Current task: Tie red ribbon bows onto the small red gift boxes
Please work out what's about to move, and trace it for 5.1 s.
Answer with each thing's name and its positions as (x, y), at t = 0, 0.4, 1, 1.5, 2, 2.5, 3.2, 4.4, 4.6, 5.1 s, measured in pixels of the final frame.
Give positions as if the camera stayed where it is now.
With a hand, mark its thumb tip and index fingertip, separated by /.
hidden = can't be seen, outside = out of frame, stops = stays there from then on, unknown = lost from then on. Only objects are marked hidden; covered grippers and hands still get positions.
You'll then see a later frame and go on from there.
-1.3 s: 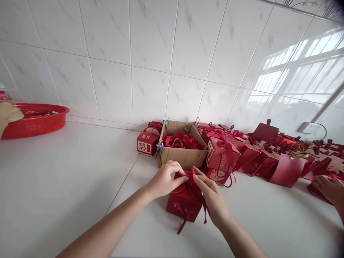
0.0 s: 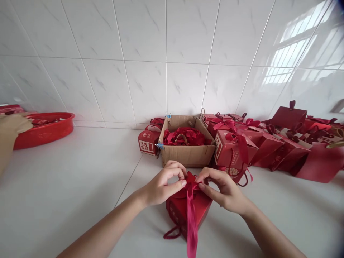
left hand: (186, 181)/(181, 187) (183, 179)/(180, 186) (185, 181)/(182, 186) (186, 181)/(184, 187) (187, 183)/(186, 189) (185, 183)/(181, 189) (183, 182)/(178, 189) (193, 178)/(191, 184) (203, 185)/(196, 187) (199, 180)/(192, 184)
right hand: (201, 184)/(197, 186) (203, 183)/(196, 182) (204, 178)/(195, 177) (206, 181)/(197, 179) (202, 185)/(199, 190) (210, 188)/(202, 185) (213, 187)/(195, 180) (206, 183)/(203, 183) (206, 181)/(204, 183) (209, 199)/(210, 201)

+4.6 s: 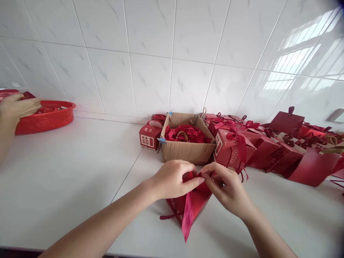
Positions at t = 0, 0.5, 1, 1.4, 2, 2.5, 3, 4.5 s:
left hand: (202, 180)/(194, 182) (198, 174)/(191, 179) (197, 174)/(191, 180) (194, 168)/(188, 177) (173, 180)/(175, 176) (178, 181)/(176, 179) (178, 179)/(178, 179) (191, 180)/(188, 185)
right hand: (205, 176)/(203, 178) (206, 192)/(208, 194) (202, 212)/(205, 218) (198, 179)/(193, 168) (199, 177)/(194, 172) (200, 179)/(191, 182) (202, 183)/(186, 184) (202, 183)/(195, 174)

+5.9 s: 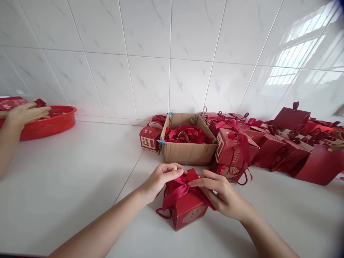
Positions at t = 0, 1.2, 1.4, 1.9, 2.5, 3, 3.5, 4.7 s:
red gift box with ribbon bow: (187, 201) (188, 197) (188, 198) (188, 196) (186, 202) (184, 200) (182, 199) (179, 187)
left hand: (185, 171)/(171, 182) (181, 172)/(169, 174) (181, 173)/(170, 174) (179, 165)/(179, 174) (175, 161)/(163, 184) (171, 157)/(161, 179) (186, 185)/(180, 188) (180, 173)/(178, 175)
right hand: (203, 187)/(188, 187) (204, 191)/(185, 188) (204, 192)/(186, 189) (204, 173)/(202, 173) (202, 170)/(202, 170) (206, 168)/(207, 177) (199, 188)/(195, 188) (197, 200)/(190, 202)

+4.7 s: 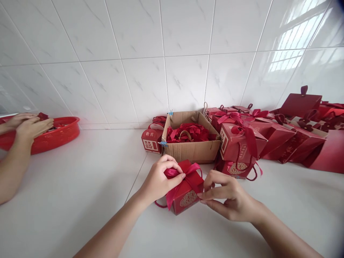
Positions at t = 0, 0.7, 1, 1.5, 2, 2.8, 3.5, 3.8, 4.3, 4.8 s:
red gift box with ribbon bow: (184, 188) (185, 188) (193, 197) (194, 198) (194, 198) (194, 197) (193, 196) (191, 198) (184, 199) (185, 197)
left hand: (184, 174)/(182, 175) (174, 163)/(175, 166) (176, 183)/(181, 175) (179, 183)/(178, 181) (177, 179)/(175, 180) (176, 171)/(172, 182) (176, 169)/(173, 181) (173, 166)/(172, 181) (168, 161)/(169, 179) (166, 153)/(173, 164)
right hand: (205, 201)/(197, 204) (215, 167)/(204, 171) (208, 180)/(200, 169) (204, 180)/(204, 179) (206, 179)/(209, 178) (207, 175)/(206, 174) (207, 177)/(199, 168) (203, 181)/(197, 169) (202, 194)/(193, 171) (203, 181)/(198, 177)

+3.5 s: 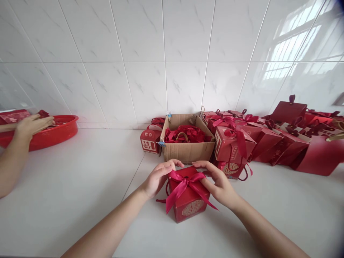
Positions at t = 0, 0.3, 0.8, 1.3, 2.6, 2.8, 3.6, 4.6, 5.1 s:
red gift box with ribbon bow: (188, 193) (186, 194) (179, 196) (180, 195) (313, 197) (318, 196) (256, 165) stops
red gift box with ribbon bow: (234, 145) (234, 145) (234, 145) (234, 145) (234, 145) (234, 145) (234, 145) (232, 142) (249, 151)
left hand: (173, 167)/(170, 179) (170, 164)/(169, 178) (166, 159)/(166, 176) (164, 153)/(170, 163) (167, 153)/(170, 164) (168, 153)/(170, 164) (170, 158)/(168, 166) (174, 161)/(169, 171) (175, 161)/(169, 170)
right hand: (201, 176)/(195, 167) (198, 179)/(192, 168) (196, 191)/(189, 170) (197, 180)/(193, 176) outside (312, 204)/(332, 187) unknown

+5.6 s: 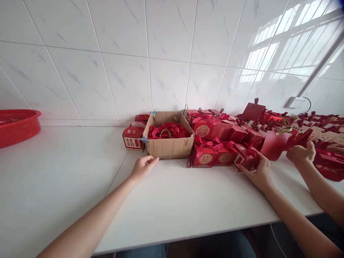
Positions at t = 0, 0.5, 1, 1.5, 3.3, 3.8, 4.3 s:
red gift box with ribbon bow: (232, 151) (245, 157) (247, 158) (247, 158) (245, 159) (253, 163) (261, 144)

